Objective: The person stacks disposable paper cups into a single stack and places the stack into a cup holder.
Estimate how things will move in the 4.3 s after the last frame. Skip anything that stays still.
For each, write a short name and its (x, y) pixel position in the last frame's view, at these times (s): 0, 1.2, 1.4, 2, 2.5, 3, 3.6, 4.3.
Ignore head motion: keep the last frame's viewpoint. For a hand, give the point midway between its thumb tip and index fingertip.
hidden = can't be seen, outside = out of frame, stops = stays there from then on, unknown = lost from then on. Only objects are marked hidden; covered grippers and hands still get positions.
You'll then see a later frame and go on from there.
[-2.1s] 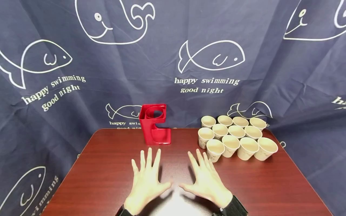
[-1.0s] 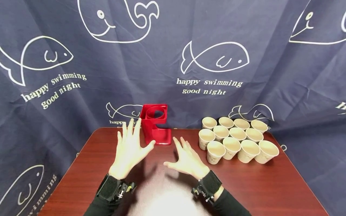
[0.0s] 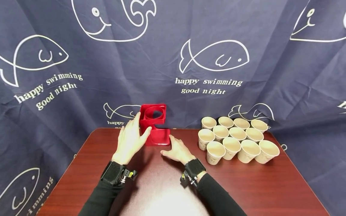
red plastic cup holder: (155, 125) (155, 127) (155, 128) (158, 132) (160, 136) (161, 140) stops
left hand: (142, 121) (140, 124) (140, 124) (143, 130) (143, 134) (144, 140) (145, 141) (139, 165)
right hand: (163, 145) (166, 148) (166, 148) (168, 154) (170, 159) (172, 164) (173, 167) (186, 175)

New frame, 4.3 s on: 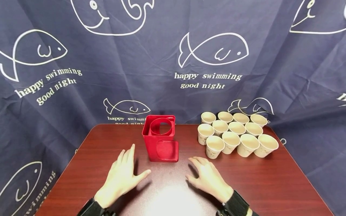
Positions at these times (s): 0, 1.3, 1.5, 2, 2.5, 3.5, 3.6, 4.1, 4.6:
left hand: (139, 159) (176, 176) (180, 176) (179, 172) (176, 171) (200, 165) (201, 162) (208, 150) (212, 149)
right hand: (186, 169) (200, 171) (198, 172) (197, 172) (199, 172) (227, 158) (230, 156) (243, 150) (248, 149)

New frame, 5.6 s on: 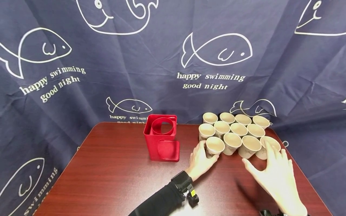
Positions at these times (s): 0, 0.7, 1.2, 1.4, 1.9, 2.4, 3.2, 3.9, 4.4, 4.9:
beige paper cup: (215, 147) (211, 155) (202, 160) (199, 161) (189, 168) (180, 172) (176, 173) stops
left hand: (212, 150) (210, 158) (204, 164) (201, 163) (193, 173) (184, 175) (181, 177) stops
right hand: (254, 151) (249, 151) (243, 151) (240, 151) (232, 158) (225, 162) (214, 167) (244, 150) (268, 141) (277, 143)

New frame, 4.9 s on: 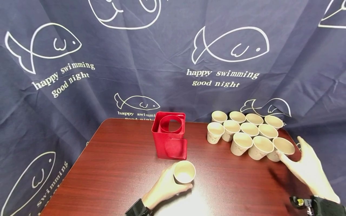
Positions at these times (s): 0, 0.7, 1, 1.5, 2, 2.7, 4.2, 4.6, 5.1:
beige paper cup: (282, 149) (282, 149) (283, 149) (293, 148) (298, 142) (265, 139) (202, 153) (195, 157) (189, 162)
right hand: (292, 145) (289, 146) (289, 147) (303, 146) (308, 140) (271, 136) (201, 156) (195, 159) (189, 163)

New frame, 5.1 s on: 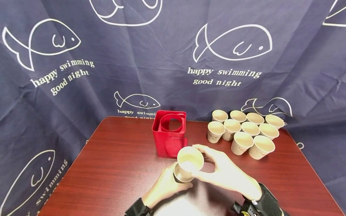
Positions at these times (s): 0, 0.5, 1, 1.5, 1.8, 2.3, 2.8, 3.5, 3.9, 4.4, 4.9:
beige paper cup: (190, 162) (187, 166) (186, 169) stops
right hand: (190, 163) (187, 167) (184, 170) (184, 173) (184, 173) (184, 173) (192, 171) (211, 159) (226, 152) (248, 143) unknown

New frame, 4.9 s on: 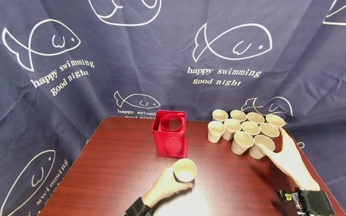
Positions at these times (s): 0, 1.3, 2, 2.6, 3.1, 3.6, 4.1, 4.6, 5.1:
beige paper cup: (262, 146) (262, 146) (262, 147) (267, 143) (258, 142) (238, 145) (219, 148) (201, 152) (191, 158)

